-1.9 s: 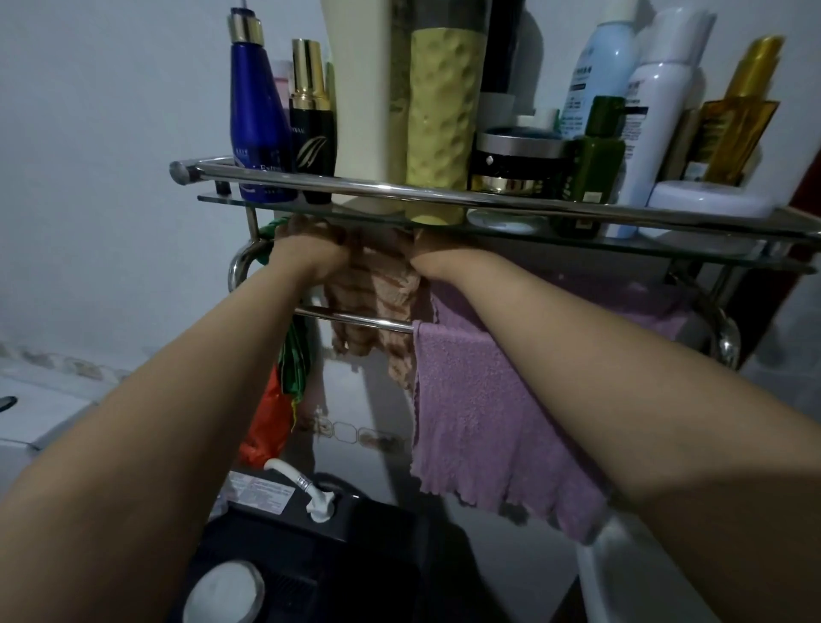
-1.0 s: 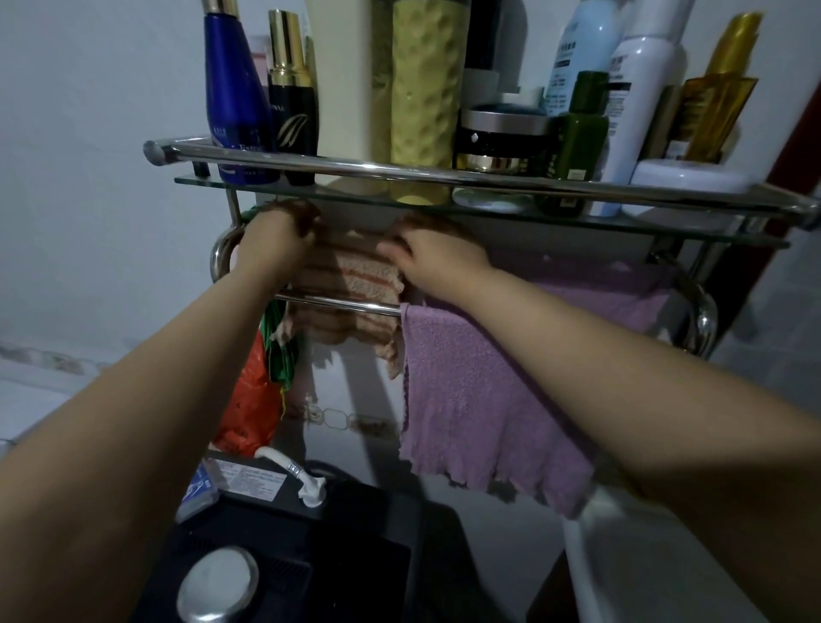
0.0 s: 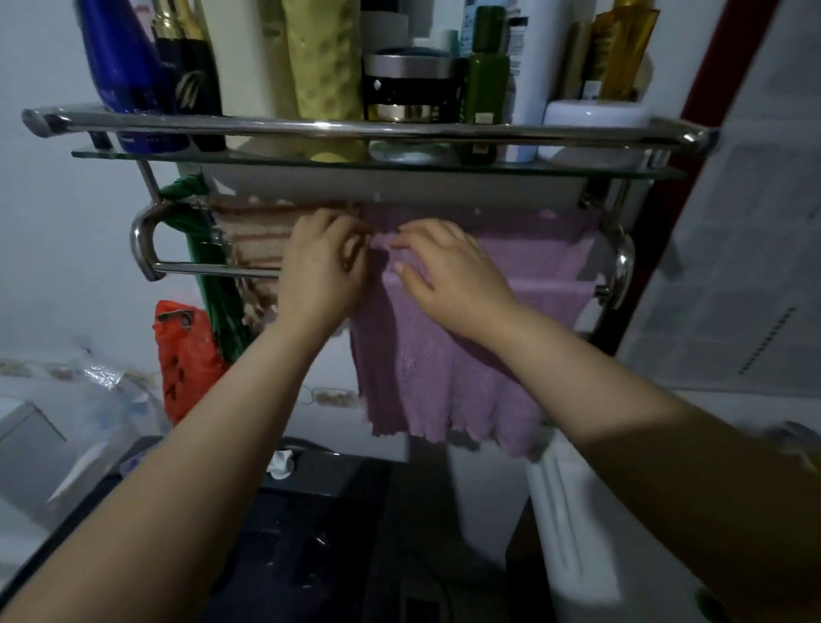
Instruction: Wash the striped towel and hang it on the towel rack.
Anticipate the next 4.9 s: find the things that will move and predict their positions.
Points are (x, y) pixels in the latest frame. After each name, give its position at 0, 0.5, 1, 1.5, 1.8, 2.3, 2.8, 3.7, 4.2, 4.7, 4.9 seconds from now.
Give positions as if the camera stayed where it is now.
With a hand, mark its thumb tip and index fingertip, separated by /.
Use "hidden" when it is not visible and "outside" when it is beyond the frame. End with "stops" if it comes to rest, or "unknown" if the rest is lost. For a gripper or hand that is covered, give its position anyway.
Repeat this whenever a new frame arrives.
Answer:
pink striped towel: hidden outside outside outside outside (805, 566) outside outside outside stops
left hand: (360, 247)/(360, 233) (713, 375)/(707, 370) outside (790, 510)/(784, 504) (799, 563)/(762, 527) (785, 556)/(790, 557) (767, 508)/(799, 521) (756, 510)/(800, 522) (767, 503)/(806, 515) stops
right hand: (398, 265)/(394, 244) (740, 360)/(722, 350) outside (799, 514)/(791, 481) (785, 542)/(781, 535) (782, 454)/(777, 459) (773, 466)/(762, 469) (766, 459)/(757, 480) (760, 466)/(753, 480) (764, 465)/(754, 484) (768, 466)/(759, 484)

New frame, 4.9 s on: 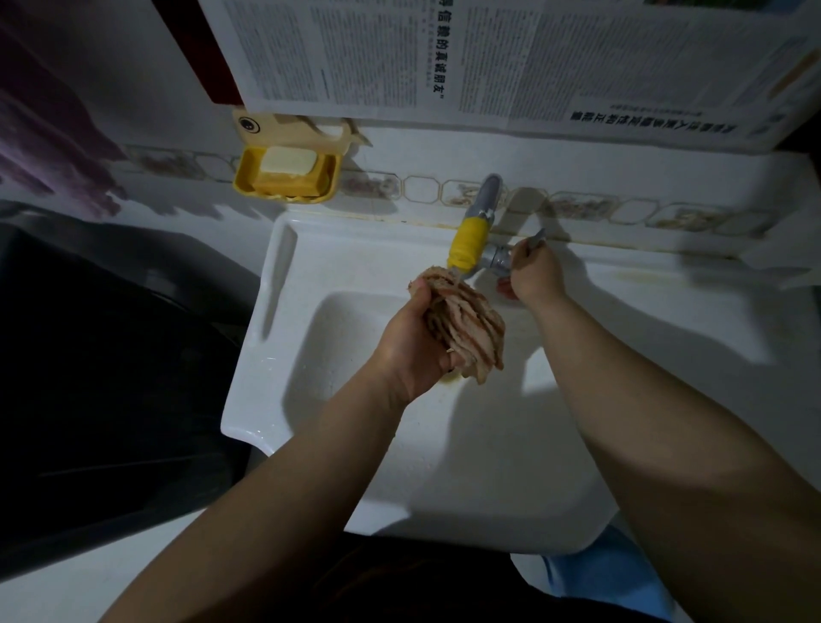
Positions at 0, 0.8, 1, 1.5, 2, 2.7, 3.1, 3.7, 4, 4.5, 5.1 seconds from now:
pink striped towel: (464, 324) (436, 329) (434, 332) (438, 373) (432, 343) (432, 319) (409, 328) (430, 321) (438, 354) (426, 352) (415, 334)
left hand: (422, 282)/(468, 295) (390, 282)/(415, 292) (389, 256)/(400, 281) (451, 297)/(458, 324) (432, 306)/(441, 343) (374, 273)/(383, 283) (400, 275)/(418, 293) (398, 273)/(413, 314) (431, 281)/(438, 300) (447, 270)/(443, 310) (438, 287)/(441, 272)
right hand: (521, 241)/(509, 261) (444, 299)/(445, 300) (427, 360)/(431, 350) (415, 296)/(405, 288) (451, 270)/(442, 289) (452, 316)/(446, 316) (438, 277)/(427, 277) (454, 269)/(454, 285) (431, 265)/(432, 298) (437, 292)/(431, 296) (431, 351)/(421, 345)

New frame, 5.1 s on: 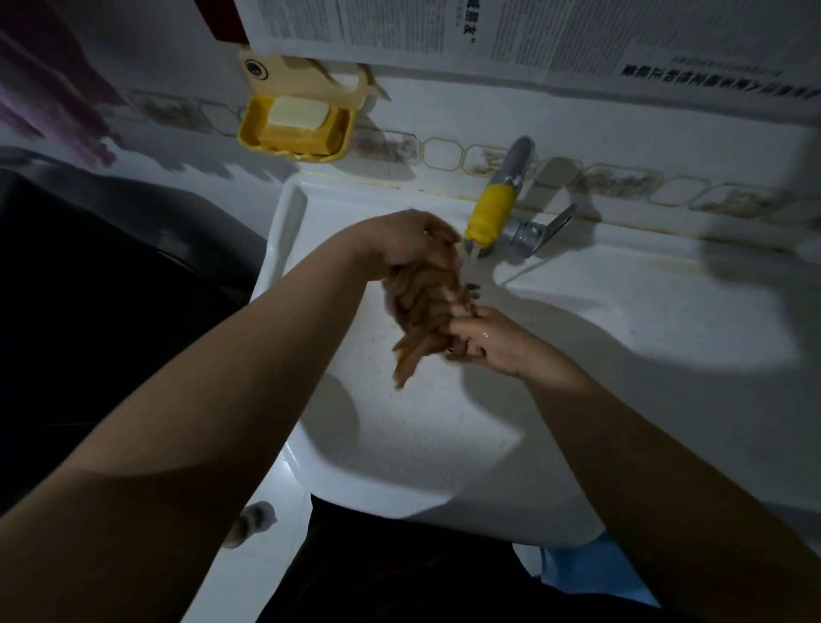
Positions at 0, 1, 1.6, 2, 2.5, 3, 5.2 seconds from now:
pink striped towel: (425, 312) (430, 312) (458, 342) (438, 312) (435, 326) (475, 348) (450, 276)
left hand: (452, 263)/(458, 247) (386, 280)/(413, 293) (435, 247)/(460, 279) (444, 264)/(466, 293) (414, 289)/(434, 297) (462, 269)/(483, 300) (443, 258)/(448, 290)
right hand: (440, 331)/(430, 324) (436, 277)/(458, 294) (458, 239)/(455, 264) (470, 252)/(464, 288) (425, 272)/(447, 295) (479, 245)/(469, 268) (463, 254)/(455, 267)

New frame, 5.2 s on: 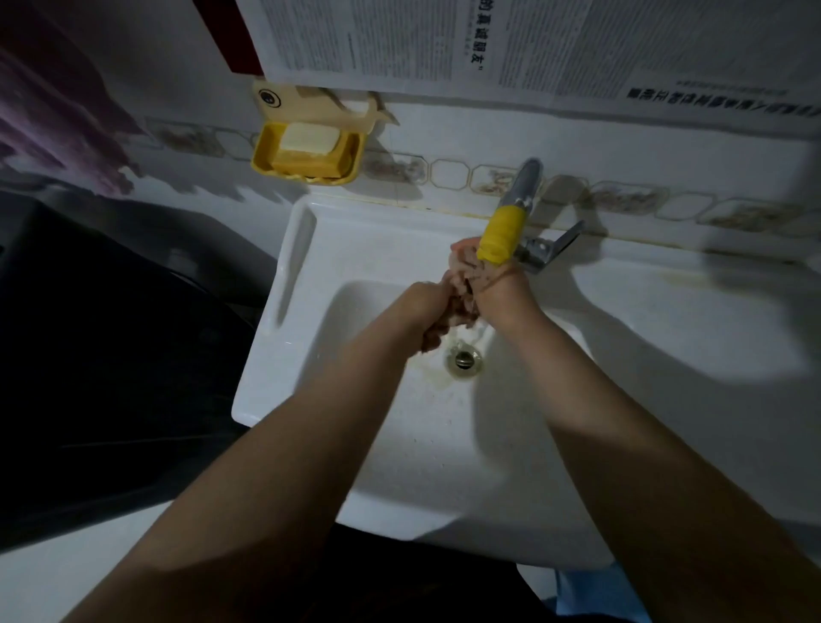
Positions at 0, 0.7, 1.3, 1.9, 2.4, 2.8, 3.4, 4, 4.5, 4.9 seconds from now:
pink striped towel: (459, 293) (461, 288) (457, 302) (442, 295) (441, 327) (447, 343) (462, 302) (440, 323) (463, 343) (481, 313)
left hand: (452, 275)/(458, 308) (424, 286)/(443, 294) (462, 289)/(466, 330) (383, 275)/(402, 283) (428, 303)/(440, 315) (442, 279)/(457, 294) (432, 266)/(468, 290) (408, 303)/(420, 307) (460, 317)/(460, 289) (480, 275)/(474, 264)
right hand: (471, 271)/(463, 284) (477, 284)/(465, 283) (460, 252)/(467, 277) (482, 291)/(480, 283) (457, 266)/(458, 289) (441, 264)/(436, 295) (502, 259)/(496, 278) (462, 322)/(464, 315) (462, 349)/(466, 311) (454, 334)/(454, 327)

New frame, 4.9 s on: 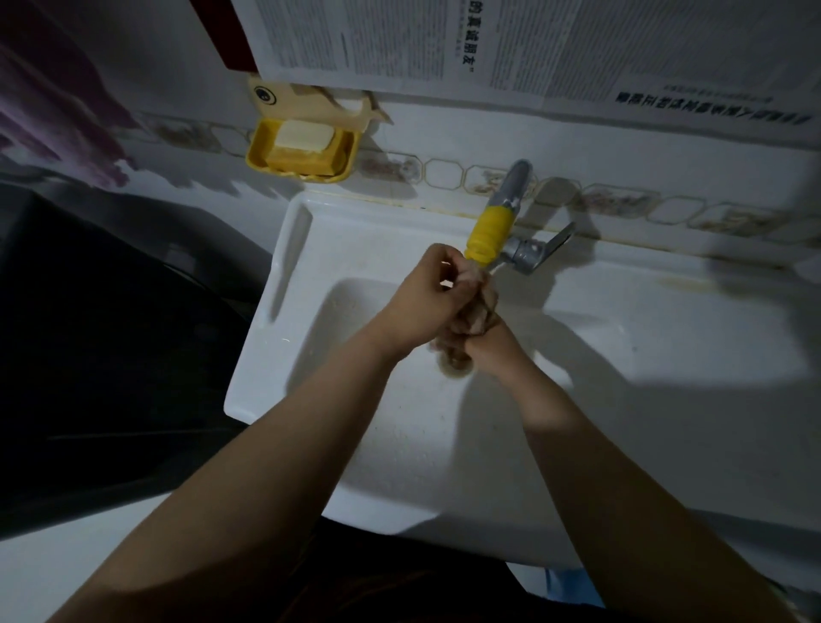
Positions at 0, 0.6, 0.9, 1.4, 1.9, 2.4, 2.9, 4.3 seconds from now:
pink striped towel: (472, 312) (443, 360) (446, 295) (495, 307) (468, 353) (426, 349) (379, 340) (386, 367)
left hand: (470, 275)/(465, 264) (452, 305)/(474, 330) (434, 312)/(452, 341) (474, 309)/(480, 322) (450, 392)/(466, 360) (437, 357)/(427, 386) (405, 340)/(409, 337) (408, 396)/(396, 397)
right hand: (445, 333)/(446, 326) (419, 272)/(427, 271) (448, 232)/(444, 264) (506, 253)/(570, 256) (440, 318)/(461, 334) (444, 321)/(466, 328) (453, 343)/(408, 292) (426, 402)/(416, 311)

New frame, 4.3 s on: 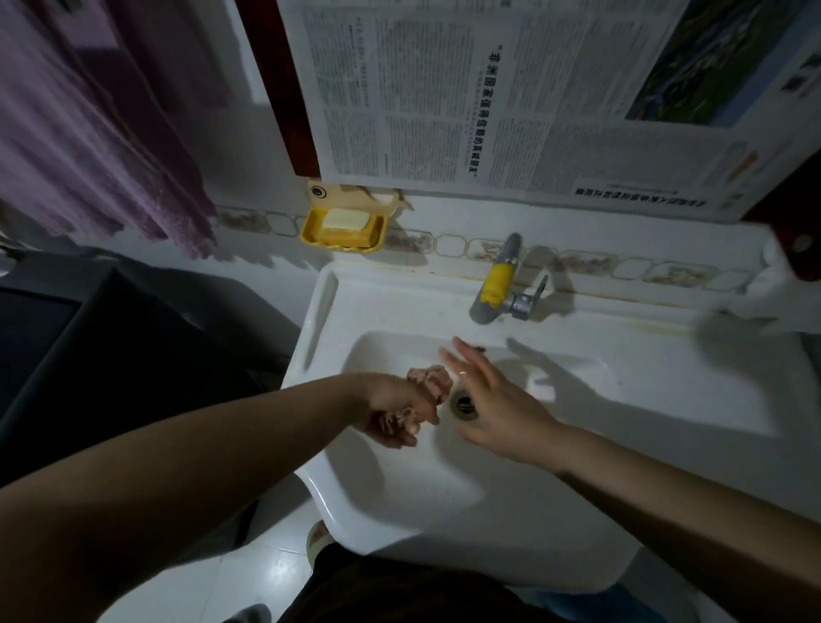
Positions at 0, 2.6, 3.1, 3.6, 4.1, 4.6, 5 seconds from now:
pink striped towel: (418, 394) (437, 365) (441, 390) (412, 360) (336, 358) (279, 328) (237, 324)
right hand: (453, 423)/(442, 345) (414, 387)/(456, 391) (449, 371)/(443, 374) (430, 350)/(437, 346) (345, 313)/(334, 309) (310, 299)/(305, 303) (255, 271)/(276, 252)

